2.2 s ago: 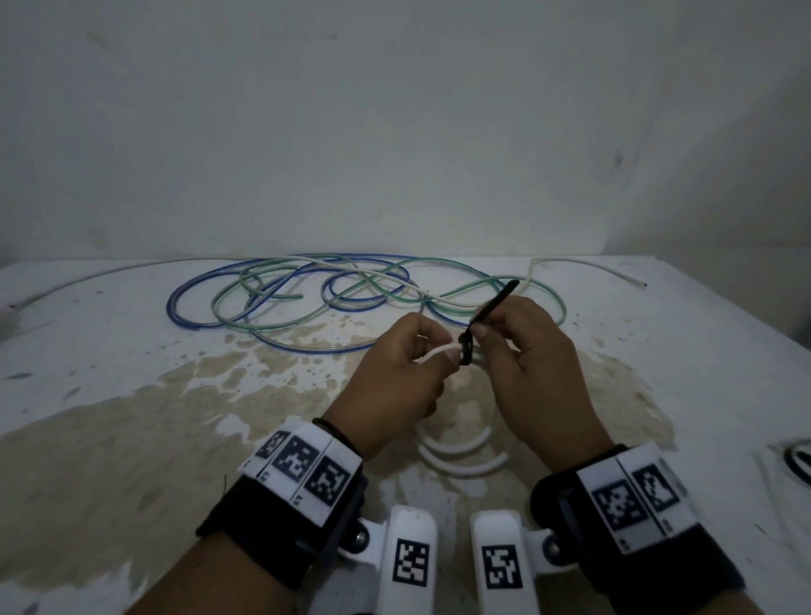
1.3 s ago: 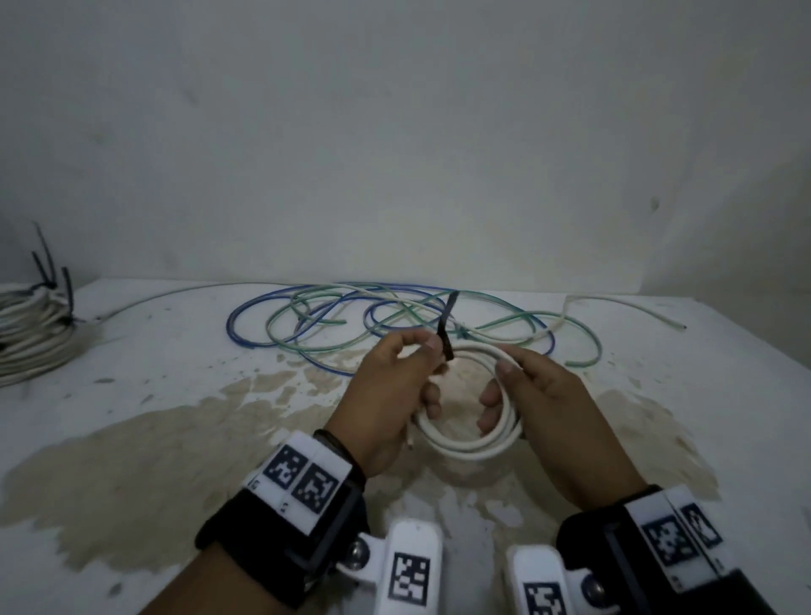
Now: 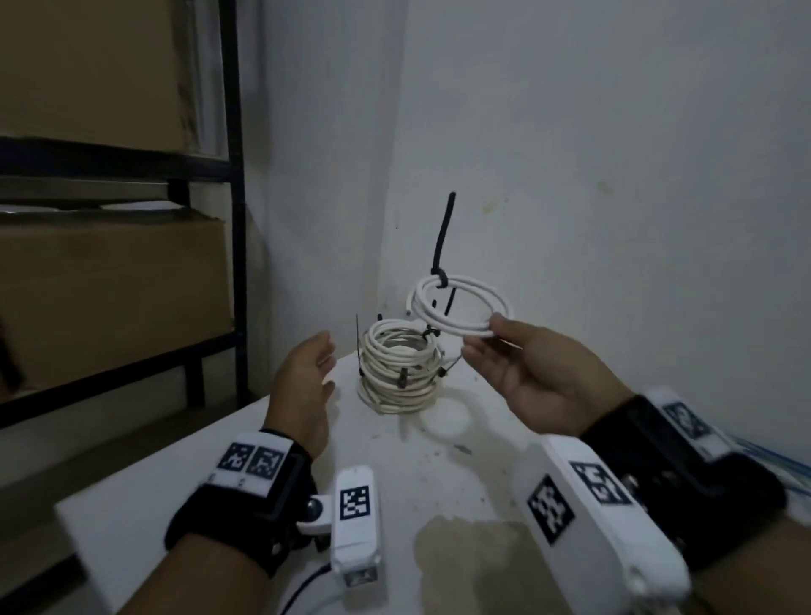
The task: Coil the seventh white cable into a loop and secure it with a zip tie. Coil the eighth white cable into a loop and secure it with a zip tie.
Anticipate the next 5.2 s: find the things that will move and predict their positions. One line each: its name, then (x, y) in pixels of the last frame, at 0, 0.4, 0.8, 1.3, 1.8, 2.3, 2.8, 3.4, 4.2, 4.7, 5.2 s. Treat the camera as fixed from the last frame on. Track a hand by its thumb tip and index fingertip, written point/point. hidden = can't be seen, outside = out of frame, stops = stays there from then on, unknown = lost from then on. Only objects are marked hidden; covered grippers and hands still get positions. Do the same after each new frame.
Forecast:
white cable: (460, 306) (403, 310) (398, 326) (407, 337) stops
black zip tie: (442, 241) (396, 270) (393, 291) stops
white cable: (753, 479) (753, 479) (753, 479) (753, 479) (753, 479) (753, 479) (753, 479) outside (786, 548) (803, 485) (693, 305)
left hand: (325, 336)/(337, 330) (339, 345)/(364, 343) (341, 346)/(374, 348) (337, 349)/(368, 346) (417, 344)/(442, 346) outside outside outside outside outside outside
right hand: (485, 318)/(483, 324) (414, 321)/(409, 321) (417, 330)/(412, 339) (445, 338)/(441, 369) outside outside outside outside outside outside outside

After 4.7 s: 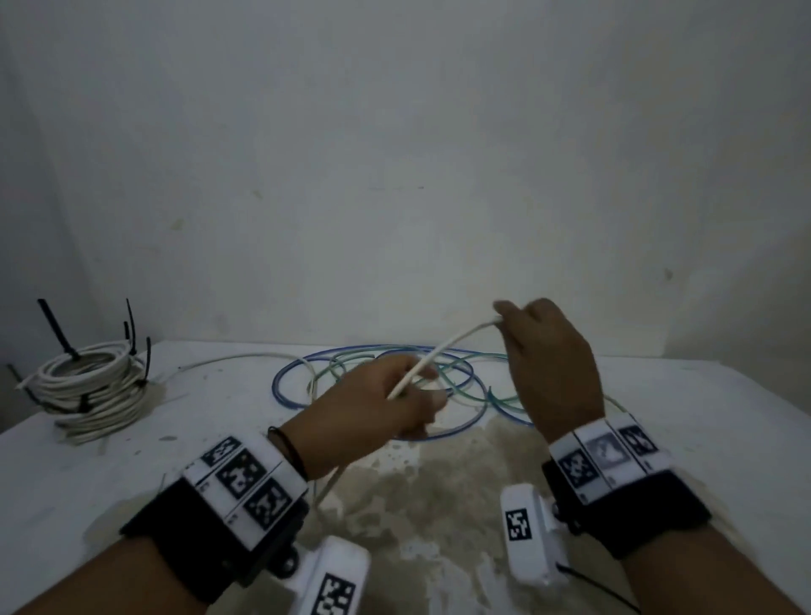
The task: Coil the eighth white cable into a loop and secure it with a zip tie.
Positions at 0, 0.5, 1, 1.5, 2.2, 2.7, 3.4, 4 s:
white cable: (424, 360) (336, 267) (350, 263) (327, 293) (340, 347) (283, 333) (275, 300) (385, 256)
left hand: (446, 389)/(440, 387) (255, 260)/(267, 277) (295, 291)/(310, 298) (292, 302)/(315, 299) (283, 295)/(292, 306) (200, 257)/(189, 260) (100, 168)/(124, 193) (306, 321)/(327, 358)
right hand: (505, 322)/(500, 303) (434, 365)/(423, 371) (403, 374)/(387, 352) (404, 361)/(389, 349) (305, 440)/(320, 464) (294, 509)/(289, 517) (480, 331)/(507, 366) (403, 247)/(386, 255)

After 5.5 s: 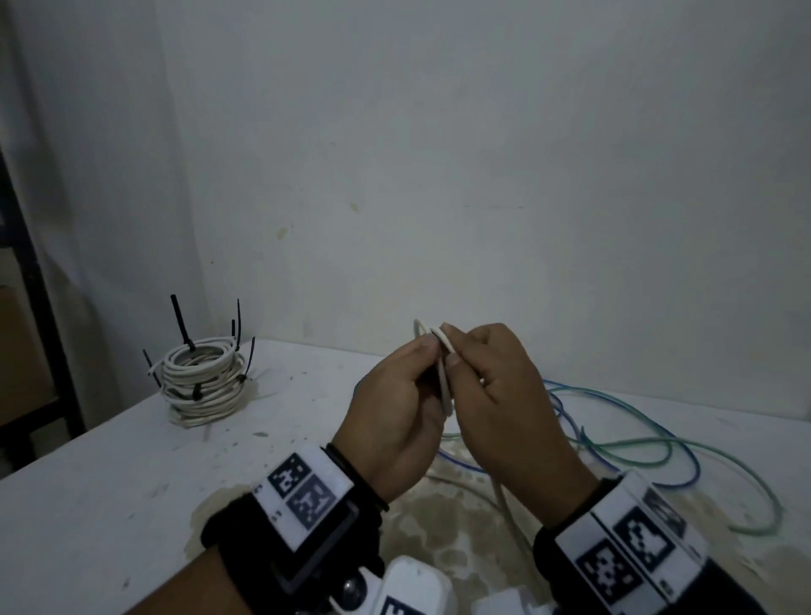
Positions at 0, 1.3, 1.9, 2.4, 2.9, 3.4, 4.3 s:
white cable: (441, 365) (445, 348) (456, 317) (466, 334) (574, 295) (748, 305) (601, 402)
left hand: (430, 337)/(466, 337) (385, 289)/(409, 320) (405, 278)/(488, 303) (449, 282)/(480, 293) (556, 395)/(564, 432) (506, 388)/(516, 400) (437, 313)/(453, 314)
right hand: (448, 345)/(426, 346) (469, 338)/(447, 357) (436, 342)/(431, 319) (462, 328)/(437, 345) (617, 259)/(611, 263) outside (690, 350)/(633, 373)

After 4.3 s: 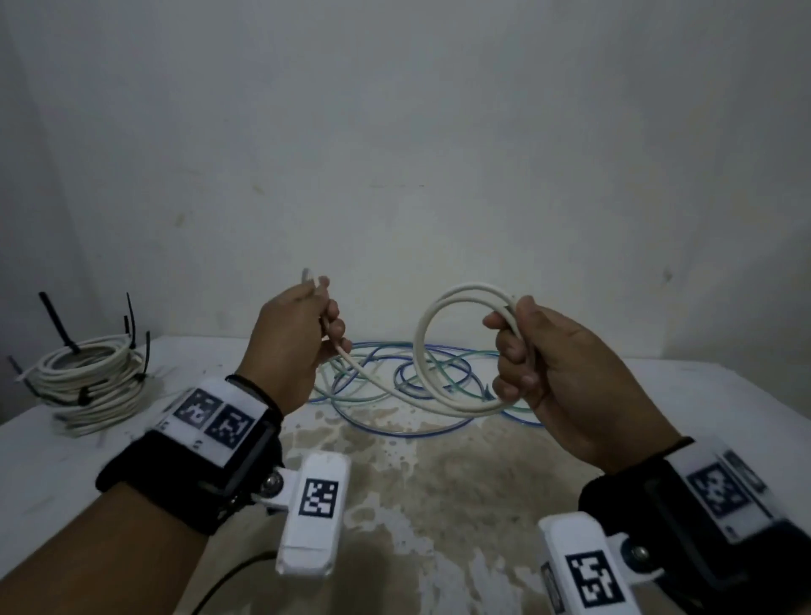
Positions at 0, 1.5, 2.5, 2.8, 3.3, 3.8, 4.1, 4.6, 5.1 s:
white cable: (466, 353) (431, 409) (414, 374) (417, 370) (425, 415) (429, 384) (428, 408) (431, 411) (438, 458)
left hand: (325, 286)/(340, 286) (433, 338)/(441, 357) (377, 310)/(394, 328) (369, 321)/(390, 335) (411, 309)/(407, 361) (361, 334)/(389, 358) (397, 322)/(425, 370) (400, 341)/(402, 383) (416, 364)/(431, 421)
right hand: (523, 297)/(484, 322) (433, 338)/(424, 361) (456, 329)/(434, 318) (463, 323)/(446, 362) (433, 332)/(428, 329) (481, 333)/(471, 369) (448, 341)/(427, 366) (458, 357)/(441, 394) (430, 386)/(429, 418)

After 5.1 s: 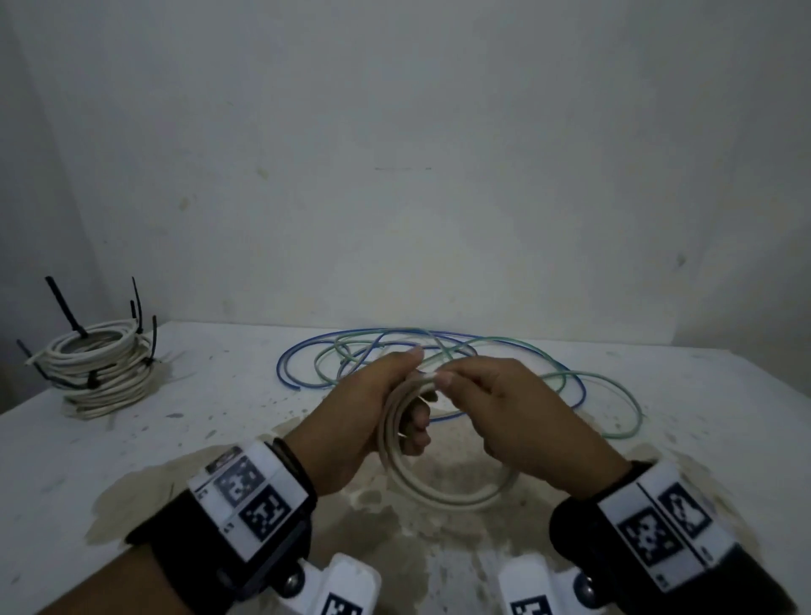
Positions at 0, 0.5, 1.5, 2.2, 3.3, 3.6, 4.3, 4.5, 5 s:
white cable: (446, 441) (424, 390) (438, 425) (438, 440) (547, 481) (586, 517) (589, 529) (586, 532) (574, 526)
left hand: (424, 347)/(439, 404) (375, 325)/(381, 371) (421, 343)/(443, 350) (440, 367)/(444, 398) (528, 400)/(544, 418) (566, 426)/(589, 433) (555, 452)/(573, 473) (554, 458)/(569, 477) (543, 456)/(559, 471)
right hand: (438, 370)/(437, 402) (508, 314)/(498, 309) (467, 364)/(440, 354) (473, 382)/(453, 358) (560, 403)/(537, 403) (590, 423)/(565, 429) outside outside outside

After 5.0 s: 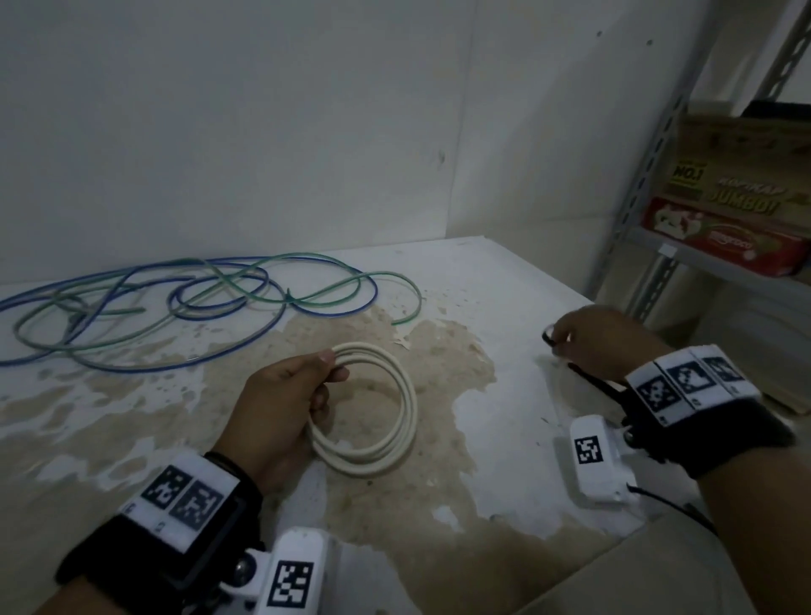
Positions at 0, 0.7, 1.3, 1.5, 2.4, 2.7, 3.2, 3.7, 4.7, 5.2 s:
white cable: (362, 407) (299, 388) (297, 392) (279, 389) (274, 396) (257, 403) (256, 405) (253, 413) (249, 424) (249, 424)
black zip tie: (547, 335) (274, 386) (234, 333) (230, 343) (180, 313) (175, 310) (172, 315) (194, 314) (244, 348) (244, 358)
left hand: (326, 355)/(344, 364) (261, 331)/(282, 355) (256, 329)/(274, 324) (232, 317)/(250, 352) (228, 318)/(238, 331) (214, 324)/(234, 319) (208, 324)/(215, 312) (223, 323)/(234, 320) (238, 331)/(252, 324) (240, 334)/(261, 335)
right hand: (550, 338)/(554, 336) (319, 384)/(302, 401) (318, 365)/(300, 366) (301, 362)/(292, 364) (261, 333)/(234, 301) (232, 333)/(200, 297) (222, 348)/(201, 315) (239, 321)/(227, 295) (263, 312)/(267, 289) (253, 320)/(249, 307)

